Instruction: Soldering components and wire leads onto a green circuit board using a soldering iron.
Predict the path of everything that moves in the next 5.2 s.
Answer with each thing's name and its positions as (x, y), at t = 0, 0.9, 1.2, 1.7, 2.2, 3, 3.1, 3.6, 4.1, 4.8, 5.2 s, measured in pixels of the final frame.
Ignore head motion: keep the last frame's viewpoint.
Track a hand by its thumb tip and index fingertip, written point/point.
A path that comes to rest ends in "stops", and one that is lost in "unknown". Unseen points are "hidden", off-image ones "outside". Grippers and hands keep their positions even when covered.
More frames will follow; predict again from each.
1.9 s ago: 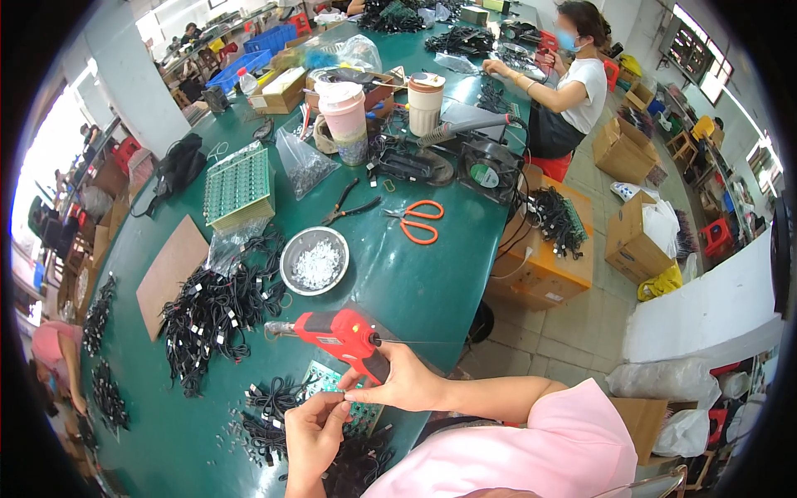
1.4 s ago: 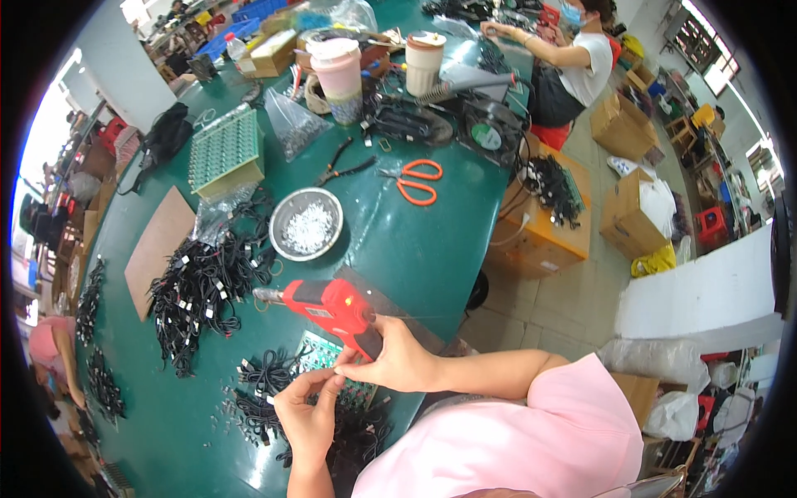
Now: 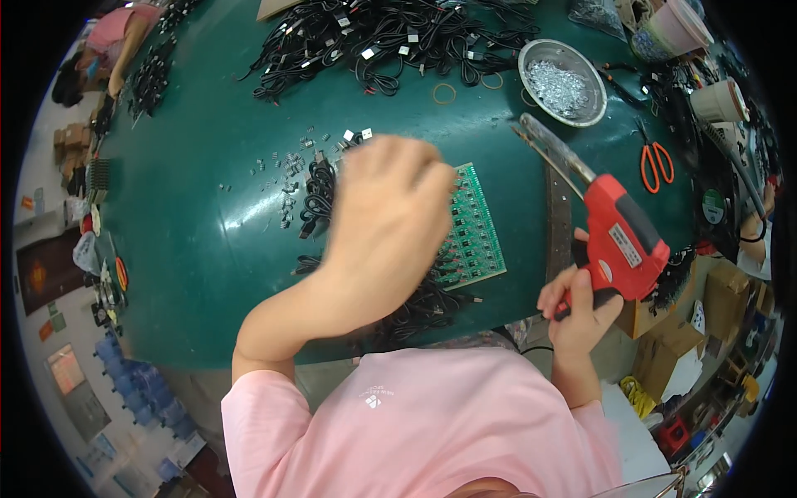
red soldering gun: (616, 237) (576, 263) (576, 263) (574, 262) (590, 264) (571, 264) (571, 263) (584, 264) (582, 268) (572, 275) (571, 276)
left hand: (433, 194)/(441, 183) (457, 189)/(455, 182) (457, 190)/(454, 184) (457, 191)/(454, 186) (455, 191)/(454, 185) (456, 193)/(452, 186) (456, 194)/(454, 186) (456, 193)/(453, 185) (456, 190)/(457, 183) (454, 204)/(459, 192) (456, 205)/(460, 194)
right hand: (584, 265)/(581, 234) (555, 298)/(550, 275) (554, 297)/(549, 276) (551, 297)/(548, 283) (566, 301)/(565, 271) (551, 296)/(545, 276) (551, 295)/(545, 278) (560, 301)/(561, 268) (560, 301)/(558, 267) (551, 308)/(546, 280) (549, 310)/(546, 288)

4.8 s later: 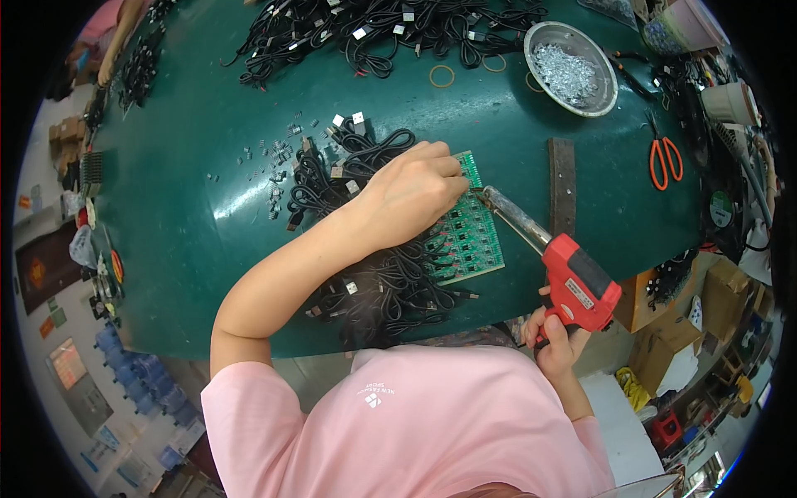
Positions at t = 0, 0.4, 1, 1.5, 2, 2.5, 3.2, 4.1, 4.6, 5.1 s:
red soldering gun: (575, 279) (574, 280) (680, 209) (663, 206) (658, 216) (646, 205) (617, 212) (625, 263) (582, 281) (575, 277)
black coiled USB cable: hidden hidden hidden outside outside (510, 255) (507, 249) (367, 172) (379, 197) (377, 198)
left hand: (452, 199)/(458, 186) (454, 200)/(458, 188) (447, 204)/(450, 194) outside outside (526, 199)/(525, 192) (516, 240)/(524, 222) (452, 199)/(451, 191) stops
right hand: (552, 314)/(547, 282) (549, 315)/(547, 290) (646, 236)/(647, 205) (630, 230)/(619, 240) (624, 245)/(628, 213) (583, 237)/(596, 207) (537, 246)/(549, 237) (591, 297)/(599, 260) (554, 318)/(557, 288) (550, 311)/(549, 290)

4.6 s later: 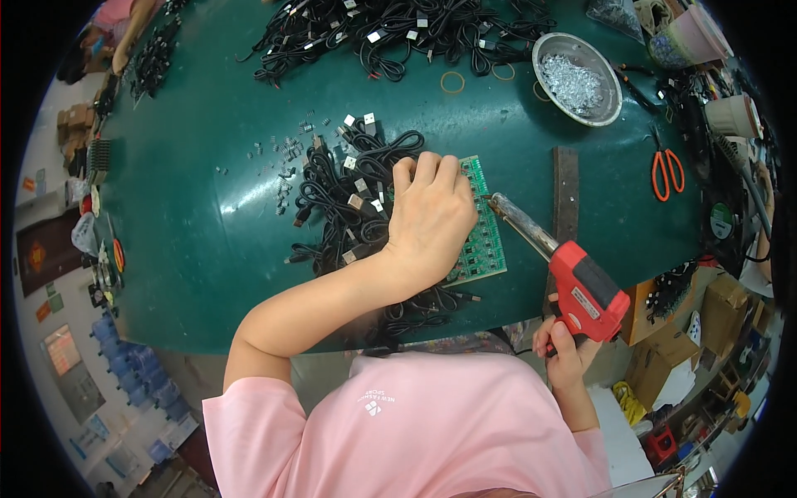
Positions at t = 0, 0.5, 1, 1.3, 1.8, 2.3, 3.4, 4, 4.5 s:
red soldering gun: (583, 288) (576, 284) (586, 284) (586, 287) (579, 297) (575, 299) (587, 293) (601, 289) (603, 286)
black coiled USB cable: hidden hidden hidden hidden hidden hidden hidden (386, 54) (366, 49)
left hand: (460, 198)/(455, 193) (457, 200)/(454, 194) (456, 201)/(453, 195) (457, 201)/(454, 194) (461, 197)/(460, 193) (465, 205)/(460, 200) (465, 203)/(460, 200) (355, 77)/(362, 71) (366, 38)/(364, 32)
right hand: (554, 324)/(558, 294) (550, 317)/(550, 297) (558, 321)/(560, 295) (559, 322)/(567, 286) (550, 329)/(553, 299) (544, 331)/(547, 301) (559, 325)/(565, 287) (571, 318)/(579, 284) (572, 315)/(578, 281)

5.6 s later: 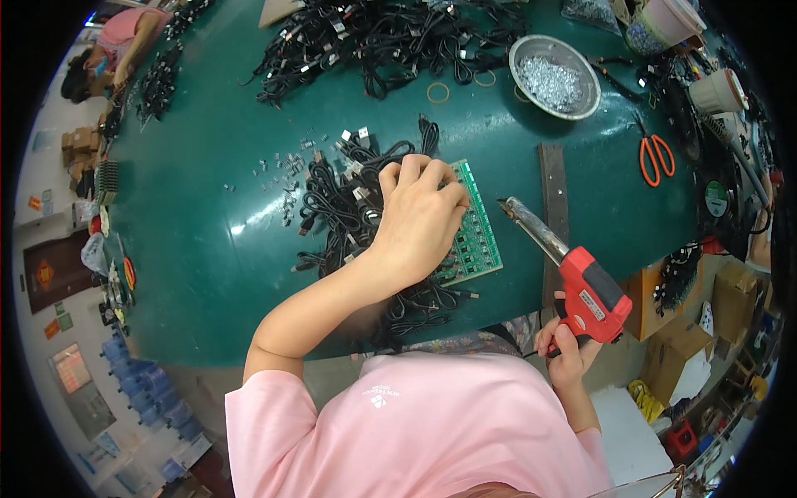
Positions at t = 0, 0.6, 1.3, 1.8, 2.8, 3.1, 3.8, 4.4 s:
red soldering gun: (589, 291) (579, 293) (591, 293) (584, 296) (575, 303) (577, 304) (638, 135) (656, 226)
black coiled USB cable: (428, 137) (427, 141) (427, 142) (421, 150) (436, 152) (436, 151) (430, 151) (438, 178)
left hand: (458, 208)/(460, 201) (464, 216)/(461, 208) (465, 213)/(460, 206) (461, 215)/(461, 210) (461, 225)/(467, 217) (461, 226)/(467, 217) (463, 224)/(466, 215) (413, 100)/(413, 90)
right hand: (562, 322)/(565, 289) (549, 327)/(552, 300) (560, 329)/(563, 296) (554, 330)/(558, 297) (549, 335)/(550, 311) (548, 336)/(553, 310) (617, 173)/(616, 178) (620, 254)/(620, 233)

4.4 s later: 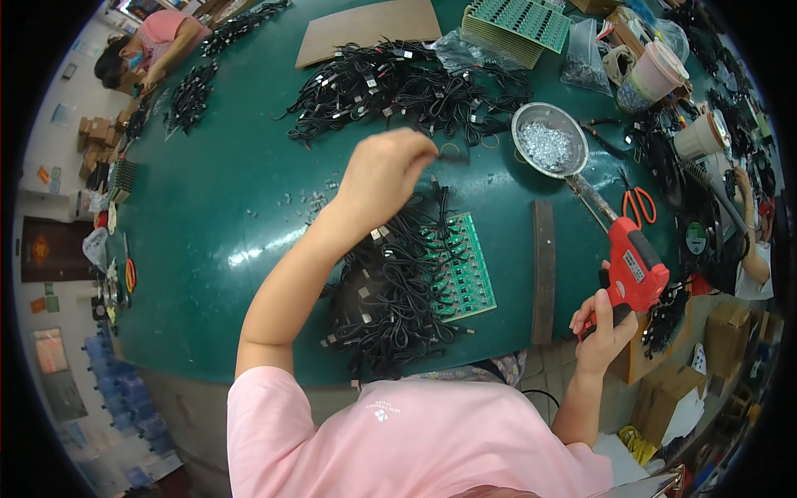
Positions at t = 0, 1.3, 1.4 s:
red soldering gun: (633, 261) (627, 287) (627, 286)
left hand: (426, 155)/(426, 147) (474, 172)/(475, 172) (471, 165)/(473, 166)
right hand: (600, 289)/(600, 271) (593, 312)/(599, 285) (591, 312)/(597, 286)

